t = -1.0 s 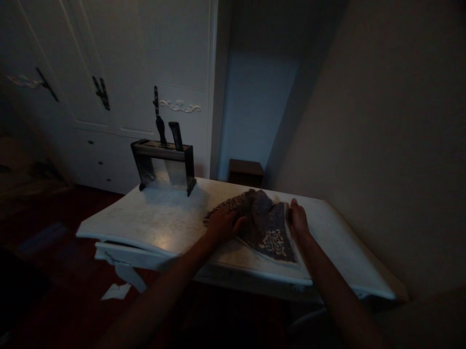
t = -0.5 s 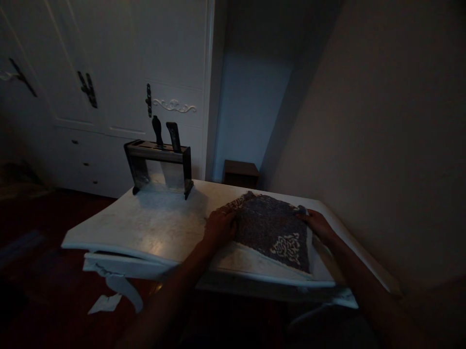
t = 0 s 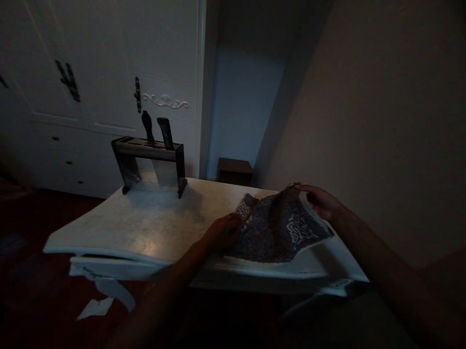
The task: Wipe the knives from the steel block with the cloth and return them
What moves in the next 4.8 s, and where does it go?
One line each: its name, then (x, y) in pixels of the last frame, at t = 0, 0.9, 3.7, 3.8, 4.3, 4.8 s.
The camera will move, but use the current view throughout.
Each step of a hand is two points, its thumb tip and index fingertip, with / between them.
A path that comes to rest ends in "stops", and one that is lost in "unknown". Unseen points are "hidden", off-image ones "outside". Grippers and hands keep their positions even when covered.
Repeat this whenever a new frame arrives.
dark patterned cloth: (275, 228) (249, 235) (349, 239) stops
steel knife block with knives: (150, 166) (150, 166) (165, 168) (168, 169) (219, 175) (262, 178)
left hand: (241, 230)/(245, 229) (233, 217)/(235, 213) (140, 159)/(146, 159) (144, 159)/(149, 160) (198, 166)/(199, 165) (243, 172)/(241, 169)
right hand: (295, 188)/(293, 189) (236, 233)/(239, 208) unknown

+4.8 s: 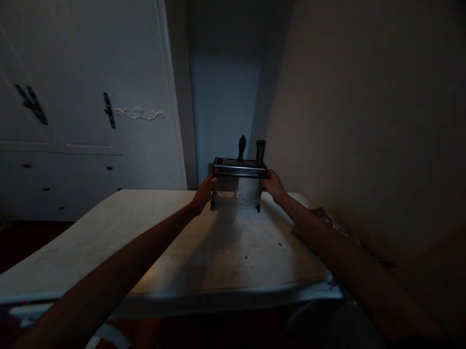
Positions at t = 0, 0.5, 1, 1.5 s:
steel knife block with knives: (238, 182) (274, 184) (287, 183) (287, 183)
left hand: (217, 179)/(217, 175) (254, 181)/(250, 174) (269, 182)/(261, 175) (267, 182)/(259, 177)
right hand: (262, 182)/(259, 173) (295, 184)/(292, 174) (305, 185)/(303, 175) (304, 183)/(302, 175)

